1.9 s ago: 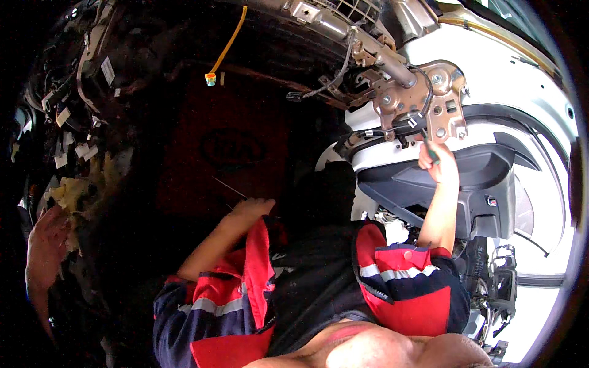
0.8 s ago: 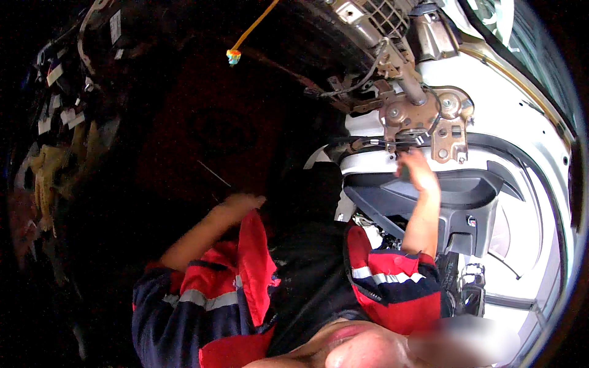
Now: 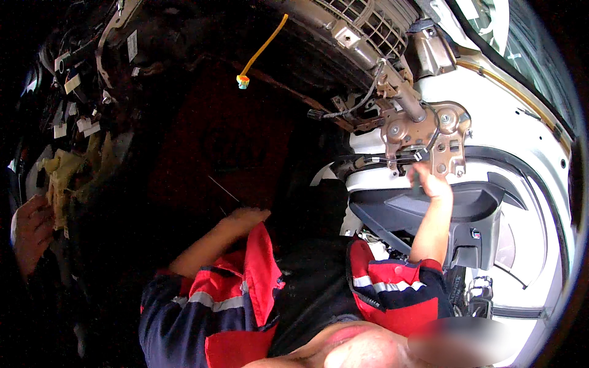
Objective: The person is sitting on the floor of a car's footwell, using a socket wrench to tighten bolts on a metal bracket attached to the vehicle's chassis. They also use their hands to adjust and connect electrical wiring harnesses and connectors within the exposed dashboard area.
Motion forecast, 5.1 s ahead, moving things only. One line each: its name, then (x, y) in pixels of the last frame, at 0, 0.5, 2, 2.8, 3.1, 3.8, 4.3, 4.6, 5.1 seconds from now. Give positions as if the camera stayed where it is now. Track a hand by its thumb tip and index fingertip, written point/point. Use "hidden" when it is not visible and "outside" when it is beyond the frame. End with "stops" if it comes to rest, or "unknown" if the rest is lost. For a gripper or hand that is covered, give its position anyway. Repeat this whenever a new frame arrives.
ratchet socket wrench with dark green handle: (415, 178) (399, 175) (419, 173) (411, 174) (422, 171) (431, 175) (438, 172) (427, 175) (422, 176)
right hand: (415, 164)/(411, 170) (404, 162)/(399, 166) (415, 166)/(411, 171) (410, 162)/(408, 165) (421, 166)/(416, 168) (426, 167)/(420, 168) (450, 173)/(431, 168) (443, 171)/(422, 170) (435, 169)/(419, 166)

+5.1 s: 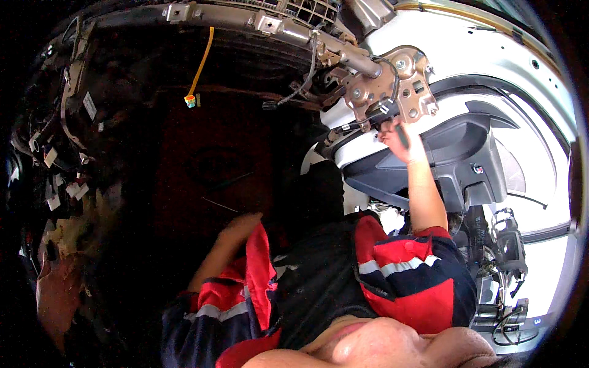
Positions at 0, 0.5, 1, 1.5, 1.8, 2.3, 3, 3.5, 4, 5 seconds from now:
ratchet socket wrench with dark green handle: (399, 129) (401, 126) (392, 131) (404, 120) (402, 123) (388, 132) (386, 133) (393, 128) (409, 124) (389, 129)

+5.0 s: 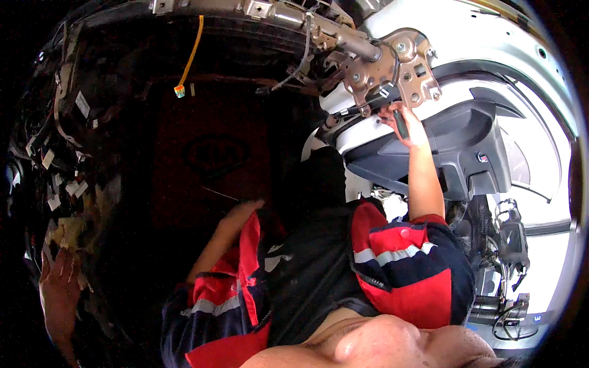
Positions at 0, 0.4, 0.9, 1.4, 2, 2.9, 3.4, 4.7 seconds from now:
ratchet socket wrench with dark green handle: (397, 115) (397, 118) (382, 120) (414, 111) (396, 117) (414, 114) (383, 126) (410, 113)
left hand: (261, 204)/(263, 209) (260, 204)/(261, 205) (259, 203)/(260, 209) (260, 201)/(262, 207) (259, 205)/(261, 210) (259, 202)/(264, 210) (256, 207)/(260, 213) (257, 221)/(255, 212)
right hand: (409, 102)/(393, 107) (415, 105)/(393, 111) (392, 108)/(378, 118) (426, 102)/(403, 106) (408, 104)/(395, 110) (434, 108)/(411, 109) (396, 114)/(385, 118) (422, 104)/(406, 110)

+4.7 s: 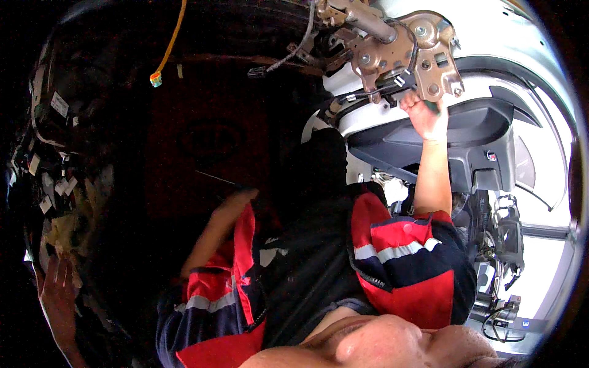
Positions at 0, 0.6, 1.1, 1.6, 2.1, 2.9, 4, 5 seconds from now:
ratchet socket wrench with dark green handle: (425, 102) (389, 104) (385, 95) (374, 87) (409, 103) (396, 113) (380, 105) (381, 108)
left hand: (254, 204)/(252, 194) (235, 201)/(233, 200) (215, 215)/(208, 210) (267, 182)/(259, 175) (322, 181)/(318, 171) (378, 86)/(382, 73) (371, 67)/(365, 64) (373, 73)/(371, 68)
right hand: (438, 95)/(421, 99) (402, 99)/(392, 112) (387, 95)/(377, 106) (370, 90)/(361, 101) (418, 108)/(402, 104) (404, 104)/(386, 113) (383, 100)/(368, 97) (384, 99)/(374, 104)

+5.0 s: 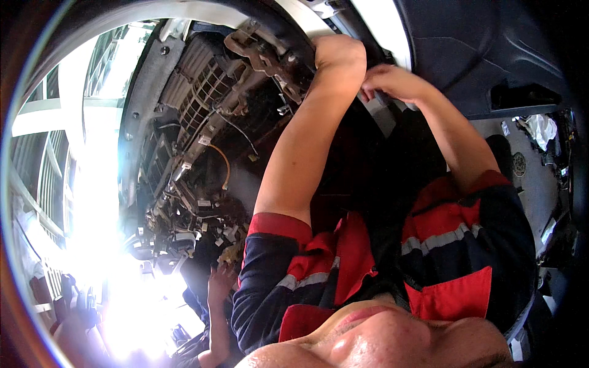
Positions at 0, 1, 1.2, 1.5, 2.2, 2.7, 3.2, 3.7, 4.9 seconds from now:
ratchet socket wrench with dark green handle: (374, 91) (387, 75) (366, 68) (381, 31) (393, 68) (391, 64) (371, 74) (387, 73) (379, 82)
left hand: (347, 63)/(347, 56) (375, 108)/(376, 87) (354, 202)/(351, 191) (337, 206)/(330, 198) (366, 217)/(362, 207) (360, 212)/(353, 203) (357, 212)/(350, 204) (363, 213)/(355, 199) (367, 217)/(360, 207)
right hand: (363, 84)/(367, 93) (386, 55)/(381, 65) (363, 76)/(374, 79) (365, 21)/(361, 26) (380, 64)/(388, 64) (381, 63)/(382, 62) (367, 80)/(374, 80) (376, 62)/(370, 70) (378, 90)/(376, 84)

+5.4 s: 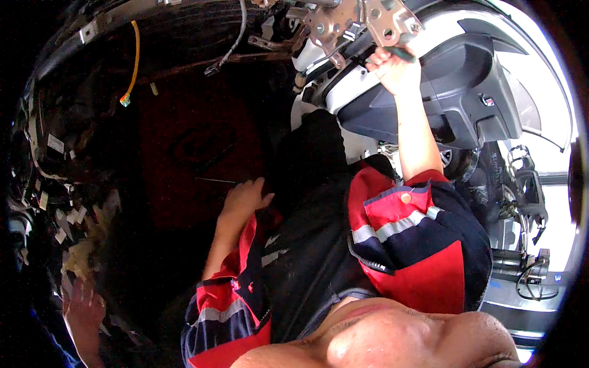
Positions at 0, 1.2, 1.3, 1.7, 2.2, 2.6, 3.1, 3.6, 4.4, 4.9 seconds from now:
ratchet socket wrench with dark green handle: (391, 50) (368, 84) (361, 92) (279, 180) (258, 160) (251, 164) (252, 163) (246, 170) (253, 161) (252, 163)
left hand: (270, 196)/(258, 183) (272, 194)/(261, 180) (269, 195)/(259, 180) (265, 168)/(272, 163) (259, 157)/(259, 163) (255, 162)/(255, 167) (255, 162)/(254, 166) (250, 169)/(249, 172) (255, 161)/(255, 166) (255, 163)/(255, 168)
right hand: (403, 48)/(392, 42) (366, 83)/(358, 80) (360, 94)/(353, 92) (294, 188)/(282, 188) (349, 50)/(348, 45) (349, 33)/(344, 33) (348, 33)/(342, 30) (334, 38)/(329, 33) (350, 35)/(344, 32) (347, 34)/(341, 33)

